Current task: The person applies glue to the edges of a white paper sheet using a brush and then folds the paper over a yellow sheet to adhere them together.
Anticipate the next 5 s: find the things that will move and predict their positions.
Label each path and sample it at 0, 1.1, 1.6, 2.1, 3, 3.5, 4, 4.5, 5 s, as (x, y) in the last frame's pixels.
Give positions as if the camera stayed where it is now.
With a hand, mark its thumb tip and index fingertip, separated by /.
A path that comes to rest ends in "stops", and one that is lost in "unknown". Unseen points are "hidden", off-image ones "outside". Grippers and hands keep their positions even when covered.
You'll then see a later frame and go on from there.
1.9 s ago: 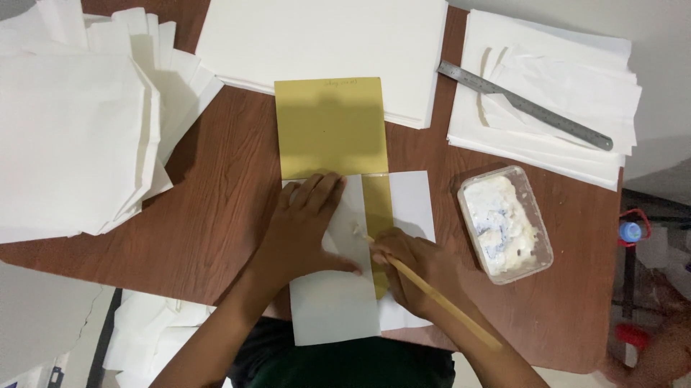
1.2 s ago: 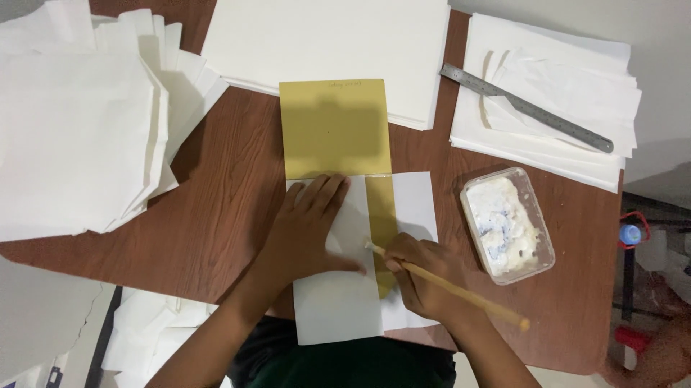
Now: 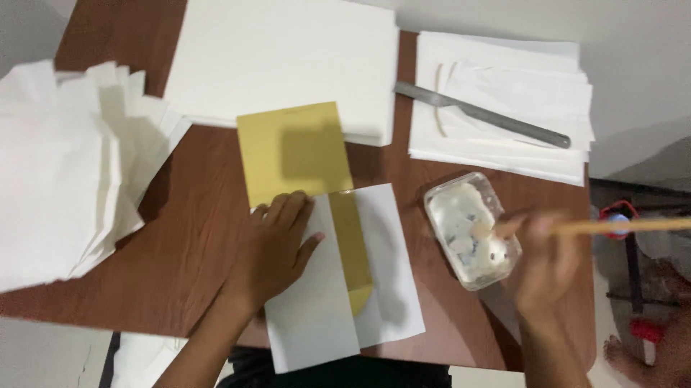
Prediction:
wooden glue brush: (594, 227) (570, 252) (534, 210) (567, 232) (563, 227) (551, 202) (563, 200) (522, 180) (549, 183)
clear plastic glue tub: (472, 230) (463, 234) stops
left hand: (322, 234)/(311, 207) (421, 260)/(445, 186) (416, 261)/(443, 185) stops
right hand: (535, 226)/(519, 232) (500, 212)/(491, 212) (485, 207)/(472, 226) (493, 207)/(485, 208) (493, 206)/(483, 207) (494, 200)/(482, 217) (504, 202)/(478, 224) (498, 202)/(486, 226) (501, 196)/(484, 212)

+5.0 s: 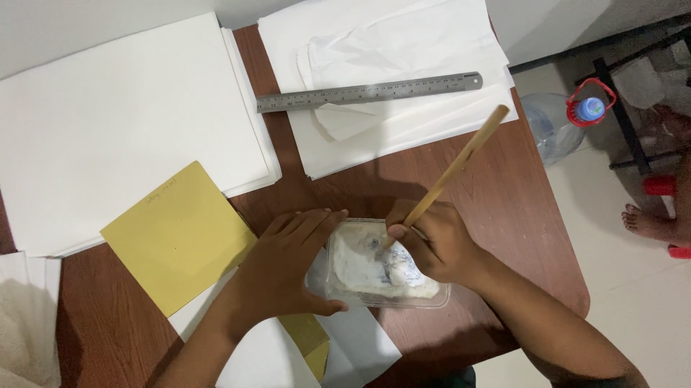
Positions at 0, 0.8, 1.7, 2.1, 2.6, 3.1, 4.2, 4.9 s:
wooden glue brush: (445, 180) (546, 191) outside outside outside outside outside outside
left hand: (346, 313)/(344, 214) (346, 313)/(334, 212) outside/(227, 351) outside/(226, 348) outside/(227, 347) (270, 385)/(230, 346) (283, 387)/(230, 346) (282, 387)/(230, 346)
right hand: (393, 225)/(389, 239) (473, 216)/(440, 218) outside outside outside outside outside outside

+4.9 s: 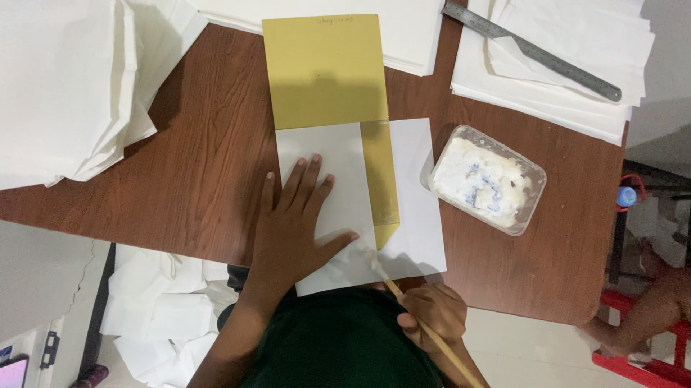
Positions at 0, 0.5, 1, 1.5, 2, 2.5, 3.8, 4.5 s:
wooden glue brush: (432, 334) (437, 332) (455, 330) (533, 336) (513, 294) (513, 329) (545, 313) (500, 279)
left hand: (358, 234)/(332, 177) (359, 234)/(333, 176) (360, 234)/(334, 176) (359, 236)/(333, 179) (358, 236)/(332, 176) (358, 235)/(332, 177) (357, 239)/(334, 178) (446, 253)/(444, 248)
right hand: (400, 319)/(404, 304) (396, 298)/(402, 296) (412, 283)/(411, 300) (449, 284)/(439, 306) (424, 266)/(419, 291) (472, 290)/(457, 311) (473, 282)/(450, 295) (471, 259)/(459, 265)

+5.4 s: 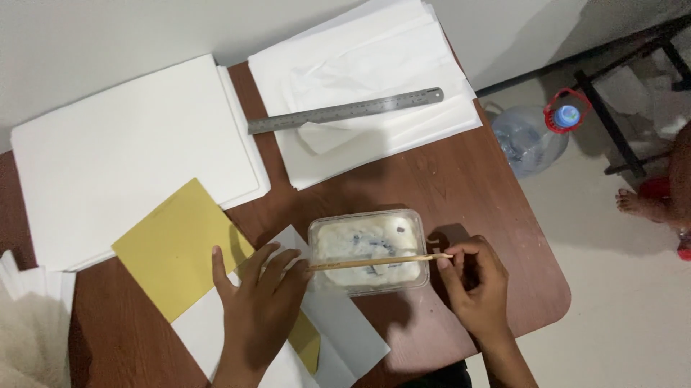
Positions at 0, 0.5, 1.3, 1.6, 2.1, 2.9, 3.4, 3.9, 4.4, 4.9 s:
wooden glue brush: (362, 262) (369, 260) (396, 217) stops
folded white paper sheet: (292, 332) (292, 332) (292, 332) (292, 332) (278, 344) (278, 346) (276, 338) (270, 341) (269, 344) (269, 338)
left hand: (296, 266)/(301, 272) (343, 289)/(325, 238) (267, 360)/(235, 327) (291, 387)/(239, 338) outside/(223, 347) (253, 379)/(231, 341) (225, 347)/(219, 317) (217, 348)/(213, 312) (218, 343)/(214, 304) (219, 308)/(207, 299)
right hand: (442, 256)/(447, 256) (457, 252)/(465, 242) (423, 315)/(424, 316) (347, 335)/(348, 298) (300, 366)/(311, 314) (264, 370)/(279, 369) (257, 352)/(264, 356) (241, 353)/(262, 350) (237, 349)/(261, 349) (252, 338)/(271, 339)

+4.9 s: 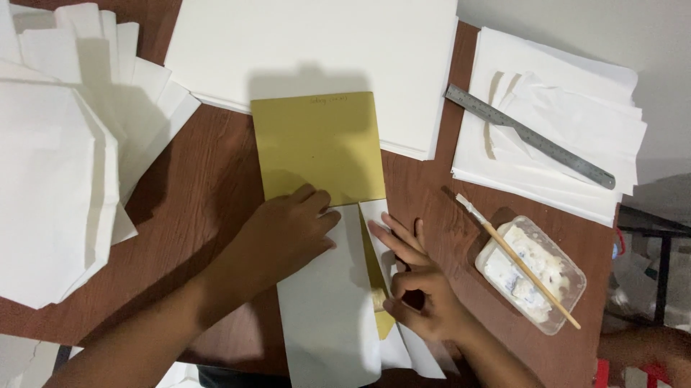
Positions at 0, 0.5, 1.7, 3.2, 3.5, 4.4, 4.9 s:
yellow card sheet: (318, 155) (318, 155) (318, 155) (318, 155) (318, 155) (339, 165) (332, 165)
left hand: (325, 239)/(324, 225) (343, 213)/(351, 176) (351, 293)/(356, 203) (345, 229)/(352, 202) (340, 207)/(352, 199) (357, 296)/(374, 258) outside/(335, 372)
right hand: (384, 297)/(405, 309) (378, 289)/(399, 303) (398, 376)/(398, 327) (380, 320)/(377, 285) (351, 303)/(358, 241) outside/(397, 363) (405, 354)/(404, 336)

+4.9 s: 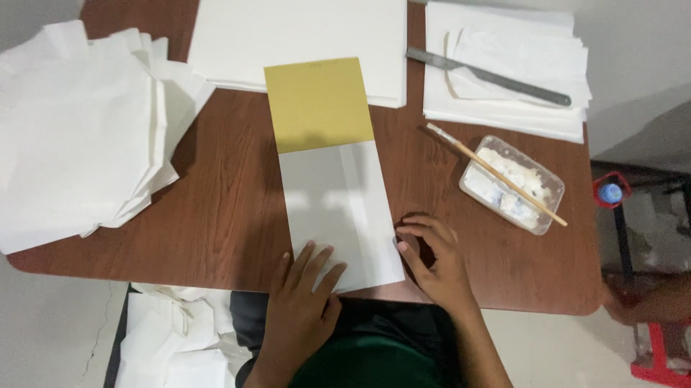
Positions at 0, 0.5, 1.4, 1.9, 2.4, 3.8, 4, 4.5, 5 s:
yellow card sheet: (320, 112) (324, 111) (328, 123) (323, 124) (326, 118) (325, 118) (326, 118) stops
left hand: (332, 291)/(343, 266) (308, 277)/(331, 240) (348, 229)/(343, 239) (356, 223)/(354, 221) (361, 223)/(362, 212) (351, 207)/(342, 209) (348, 208)/(340, 210) (346, 224)/(349, 199) (338, 226)/(336, 213)
right hand: (400, 244)/(397, 232) (404, 243)/(398, 232) (395, 241)/(394, 233) (383, 233)/(385, 232) (381, 228)/(385, 229) (356, 206)/(360, 210) (357, 205)/(361, 210) (358, 203)/(360, 198) (372, 217)/(374, 206)

